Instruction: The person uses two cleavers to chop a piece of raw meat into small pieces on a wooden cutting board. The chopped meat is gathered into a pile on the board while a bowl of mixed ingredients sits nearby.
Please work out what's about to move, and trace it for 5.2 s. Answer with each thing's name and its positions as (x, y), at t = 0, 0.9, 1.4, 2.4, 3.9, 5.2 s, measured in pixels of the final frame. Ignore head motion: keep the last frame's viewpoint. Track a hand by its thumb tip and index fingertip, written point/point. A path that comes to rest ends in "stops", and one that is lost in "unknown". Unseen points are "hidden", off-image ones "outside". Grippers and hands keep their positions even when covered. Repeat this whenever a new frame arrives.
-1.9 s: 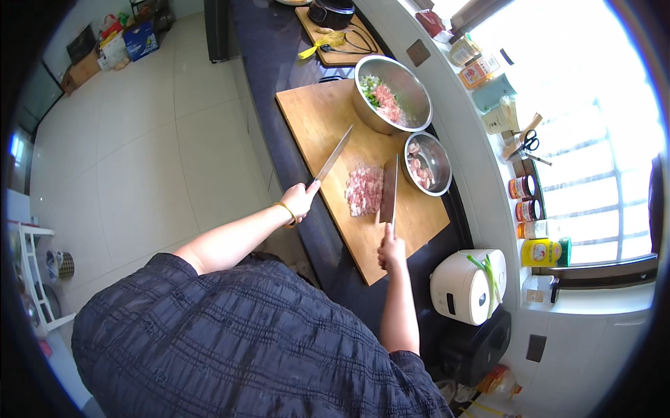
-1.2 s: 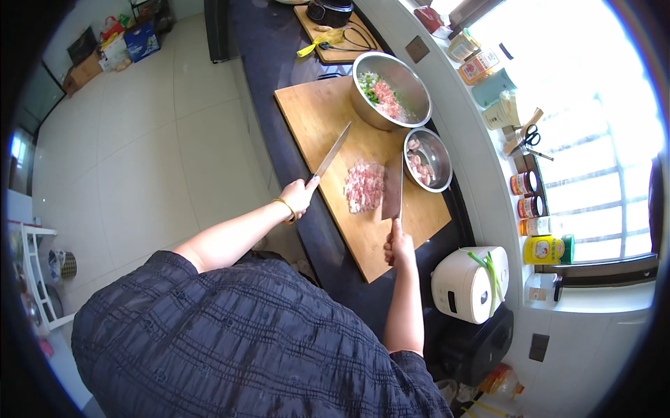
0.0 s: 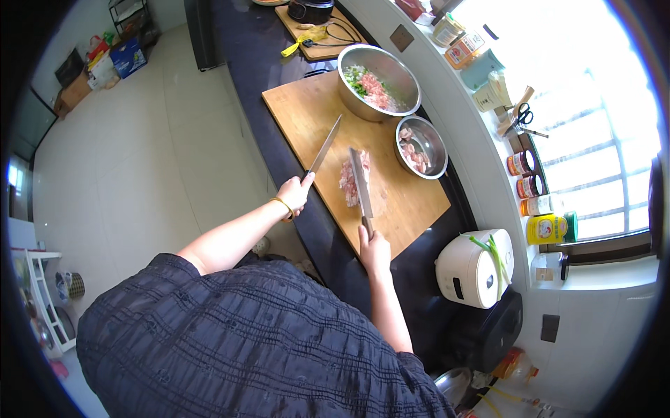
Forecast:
pointed knife with black handle: (322, 152) (324, 150) (323, 149) (325, 148) (349, 145) (340, 146)
rectangular cleaver with wooden handle: (361, 188) (390, 170) (377, 164) (356, 178) (361, 215) (373, 217)
left hand: (313, 173)/(304, 191) (312, 173)/(305, 188) (311, 172)/(303, 191) (311, 171)/(302, 188) (325, 149)/(315, 156) (315, 145)/(304, 154)
right hand: (364, 224)/(370, 240) (379, 206)/(374, 229) (379, 199)/(373, 222) (356, 212)/(352, 236) (332, 233)/(315, 237) (342, 233)/(334, 241)

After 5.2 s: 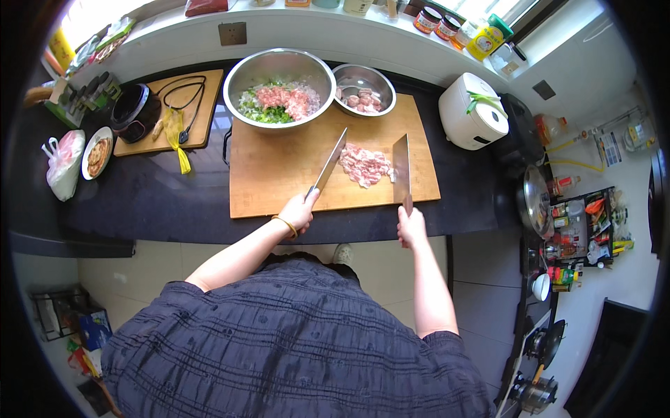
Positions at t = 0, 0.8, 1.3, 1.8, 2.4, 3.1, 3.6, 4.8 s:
rectangular cleaver with wooden handle: (402, 173) (406, 160) (405, 152) (394, 163) (398, 168) (401, 160) (399, 164) (392, 160)

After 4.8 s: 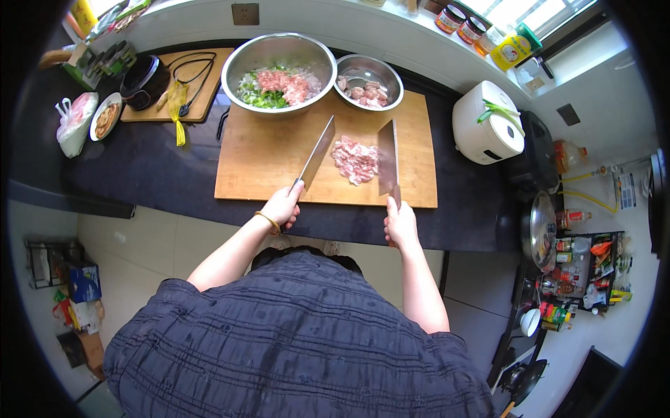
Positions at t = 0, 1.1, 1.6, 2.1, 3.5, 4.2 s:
pointed knife with black handle: (317, 156) (316, 157) (318, 155) (317, 155) (333, 173) (334, 157)
rectangular cleaver with wooden handle: (388, 162) (389, 165) (396, 165) (402, 155) (372, 167) (417, 147)
pile of chopped raw meat: (356, 160) (356, 160) (356, 160) (356, 160) (360, 158) (373, 157)
left hand: (302, 183)/(302, 193) (303, 180)/(304, 194) (303, 179)/(303, 194) (303, 181)/(303, 193) (321, 200)/(321, 221) (323, 184)/(322, 202)
right hand: (388, 199)/(389, 210) (386, 199)/(386, 210) (394, 197)/(395, 207) (405, 192)/(404, 205) (382, 202)/(381, 208) (416, 191)/(421, 191)

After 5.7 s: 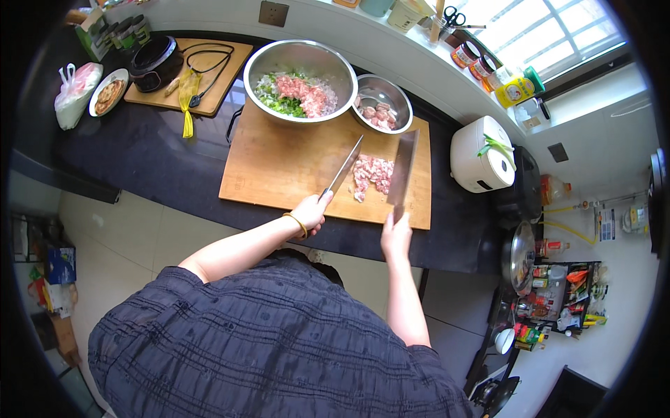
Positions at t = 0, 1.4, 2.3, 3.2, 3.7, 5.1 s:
pointed knife with black handle: (343, 170) (335, 170) (337, 168) (356, 165) (356, 169) (341, 168)
rectangular cleaver with wooden handle: (403, 172) (364, 180) (369, 180) (396, 181) (402, 185) (388, 176)
left hand: (330, 191)/(325, 209) (322, 195)/(317, 211) (328, 196)/(324, 211) (345, 195)/(339, 208) (344, 203)/(341, 219) (336, 198)/(335, 215)
right hand: (390, 213)/(396, 216) (360, 213)/(369, 218) (365, 217)/(373, 222) (397, 223)/(398, 227) (406, 224)/(406, 224) (393, 216)/(394, 216)

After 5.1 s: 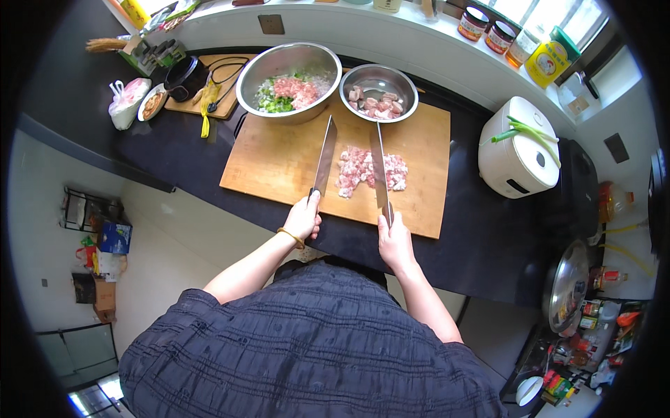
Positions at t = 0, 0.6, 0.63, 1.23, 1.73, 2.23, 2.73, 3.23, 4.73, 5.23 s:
rectangular cleaver with wooden handle: (379, 170) (380, 169) (387, 159) (389, 165) (399, 162) (406, 174) (395, 181) (396, 180) (397, 181) (420, 164)
right hand: (382, 217)/(388, 218) (379, 207)/(385, 215) (381, 206)/(386, 214) (382, 209)/(386, 216) (394, 211)/(397, 220) (409, 211)/(409, 223) (396, 219)/(398, 228) (395, 218)/(397, 227) (396, 222)/(399, 233) (411, 213)/(413, 223)

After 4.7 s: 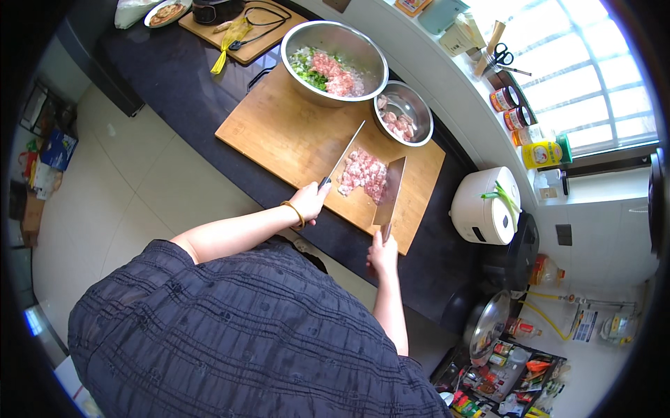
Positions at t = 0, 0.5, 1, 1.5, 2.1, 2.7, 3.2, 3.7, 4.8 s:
pointed knife with black handle: (344, 155) (344, 154) (341, 154) (339, 155) (338, 154) (340, 153) (340, 153) (333, 150) (291, 145)
rectangular cleaver with wooden handle: (390, 195) (418, 189) (409, 195) (394, 194) (396, 177) (392, 188) (378, 186) (371, 180) (333, 197)
left hand: (330, 183)/(320, 198) (330, 183)/(319, 197) (327, 182)/(318, 197) (323, 181)/(315, 195) (322, 180)/(315, 195) (325, 180)/(317, 196) (327, 180)/(318, 197) (318, 176)/(311, 194) (272, 165)/(268, 185)
right hand: (377, 230)/(376, 240) (396, 227)/(393, 236) (403, 228)/(397, 239) (379, 223)/(376, 233) (383, 220)/(376, 231) (387, 217)/(379, 233) (369, 219)/(364, 233) (367, 211)/(362, 226) (339, 240)/(351, 243)

